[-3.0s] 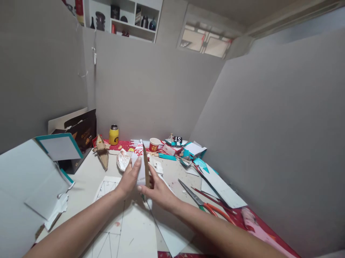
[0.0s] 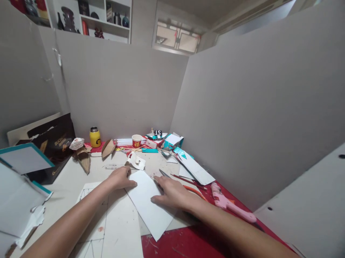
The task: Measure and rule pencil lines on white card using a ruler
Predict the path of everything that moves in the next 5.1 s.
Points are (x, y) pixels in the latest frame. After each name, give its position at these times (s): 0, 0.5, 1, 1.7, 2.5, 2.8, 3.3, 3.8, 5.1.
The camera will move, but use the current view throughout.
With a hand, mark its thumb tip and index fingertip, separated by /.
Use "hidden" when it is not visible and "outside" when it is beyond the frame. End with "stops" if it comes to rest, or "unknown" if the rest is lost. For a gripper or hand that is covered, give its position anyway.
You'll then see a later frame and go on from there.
blank white card sheet: (151, 202) (151, 210) (148, 214) (150, 212) (134, 214) (132, 218) (132, 217) (133, 215) (131, 200)
small white folded card cabin: (137, 161) (137, 161) (137, 161) (137, 161) (137, 161) (137, 161) (137, 161) (137, 161) (131, 156)
clear plastic ruler: (114, 167) (114, 167) (114, 167) (114, 167) (114, 167) (114, 167) (114, 167) (115, 166) (149, 148)
left hand: (134, 179)/(132, 175) (136, 180)/(134, 176) (134, 172)/(133, 170) (132, 166)/(131, 166) (154, 227)/(154, 199) (154, 227)/(153, 199) (155, 232)/(153, 199) (156, 233)/(153, 198) (132, 160)/(130, 153)
right hand: (154, 200)/(152, 181) (149, 199)/(151, 175) (144, 197)/(138, 170) (147, 174)/(151, 177) (206, 173)/(206, 176) (201, 186)/(201, 190) (149, 169)/(148, 171) (127, 170)/(126, 165) (150, 150)/(149, 154)

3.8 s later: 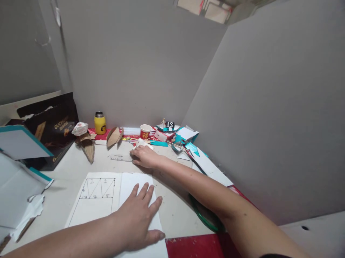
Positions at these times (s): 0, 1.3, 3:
blank white card sheet: (139, 214) (140, 199) (140, 199)
small white folded card cabin: (143, 145) (138, 147) (130, 132)
clear plastic ruler: (122, 158) (168, 143) (147, 136)
left hand: (166, 239)/(162, 197) (139, 151)/(137, 144) (127, 136)/(125, 131)
right hand: (133, 162)/(131, 157) (162, 143)/(160, 148) (140, 131)/(136, 133)

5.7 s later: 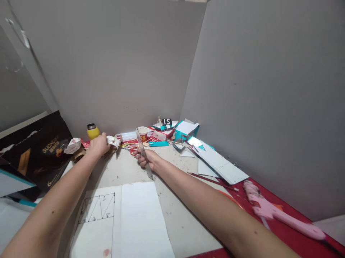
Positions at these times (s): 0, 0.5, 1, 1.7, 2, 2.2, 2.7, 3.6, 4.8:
small white folded card cabin: (113, 141) (110, 142) (106, 142) (102, 145) stops
clear plastic ruler: hidden hidden (143, 155) (130, 145) (125, 160) (126, 176) (126, 210) hidden (130, 185)
dark red pencil: (206, 178) (206, 178) (206, 178) hidden hidden hidden (204, 177) (202, 157) (145, 147)
left hand: (110, 144)/(106, 140) (107, 145)/(104, 142) (105, 145)/(102, 142) (122, 141)/(123, 139) (125, 149)/(128, 146) (125, 158)/(129, 157) (136, 175)/(139, 177) unknown

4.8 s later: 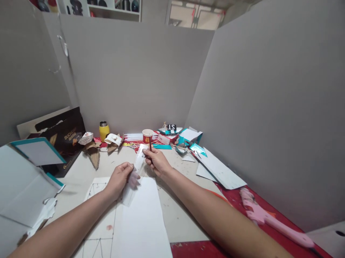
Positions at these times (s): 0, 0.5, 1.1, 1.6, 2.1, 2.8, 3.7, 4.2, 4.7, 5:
clear plastic ruler: (135, 175) (134, 174) (134, 173) (133, 176) (137, 170) (137, 167) (136, 165) (135, 168) (132, 171) (131, 175)
dark red pencil: (150, 146) (147, 149) (147, 150) (148, 150) (149, 148) (148, 151) (145, 152) (146, 153) (142, 158) (143, 160)
left hand: (135, 164)/(137, 166) (133, 163)/(134, 163) (135, 165)/(136, 164) (129, 162)/(130, 161) (135, 164)/(140, 170) (137, 166)/(138, 165) (137, 168)/(139, 169) (132, 164)/(135, 167) (130, 161)/(132, 163) (131, 162)/(133, 164)
right hand: (142, 148)/(141, 150) (138, 154)/(141, 159) (137, 156)/(141, 161) (137, 155)/(141, 160) (140, 152)/(140, 155) (138, 156)/(140, 159) (136, 158)/(139, 164) (136, 158)/(138, 164) (134, 163)/(137, 170) (131, 166)/(137, 173)

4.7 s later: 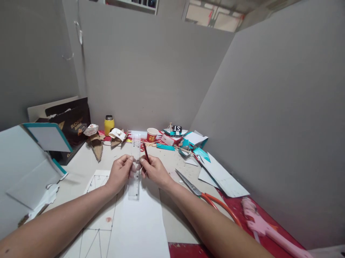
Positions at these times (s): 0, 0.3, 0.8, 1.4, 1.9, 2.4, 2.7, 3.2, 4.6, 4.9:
clear plastic ruler: (135, 166) (135, 170) (133, 170) (131, 166) (132, 163) (133, 151) (136, 150) (138, 161) (135, 165) (137, 164)
dark red pencil: (147, 155) (147, 156) (147, 156) (152, 151) (144, 156) (151, 150) (155, 149) (151, 152) (150, 154) (153, 154)
left hand: (134, 157)/(136, 159) (135, 158)/(136, 160) (134, 157)/(135, 157) (130, 154)/(132, 155) (130, 150)/(132, 151) (130, 148)/(133, 148) (133, 149)/(135, 147) (137, 155)/(137, 160) (132, 151)/(133, 155) (122, 145)/(125, 147)
right hand: (139, 159)/(141, 165) (135, 161)/(141, 169) (137, 161)/(140, 170) (142, 155)/(141, 159) (134, 158)/(133, 168) (141, 155)/(141, 161) (140, 155)/(144, 158) (139, 157)/(142, 161) (137, 159)/(142, 167) (139, 158)/(144, 166)

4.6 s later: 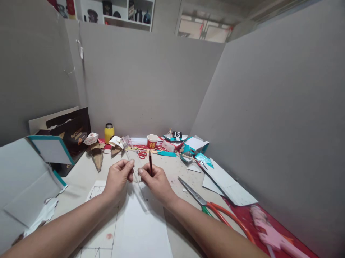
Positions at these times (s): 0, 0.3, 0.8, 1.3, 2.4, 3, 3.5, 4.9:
clear plastic ruler: (136, 175) (138, 174) (136, 176) (143, 171) (138, 168) (137, 170) (139, 171) (134, 181)
dark red pencil: (150, 163) (153, 163) (151, 164) (160, 162) (152, 163) (152, 163) (155, 161) (160, 159)
left hand: (132, 160)/(134, 164) (122, 154)/(126, 156) (134, 163)/(136, 165) (122, 154)/(126, 157) (136, 162)/(140, 167) (137, 163)/(139, 166) (135, 162)/(137, 165) (139, 166)/(141, 169)
right hand: (138, 169)/(143, 177) (139, 168)/(145, 176) (139, 170)/(143, 177) (144, 164)/(148, 172) (142, 166)/(146, 174) (141, 166)/(146, 175) (143, 163)/(147, 172) (147, 161)/(146, 156)

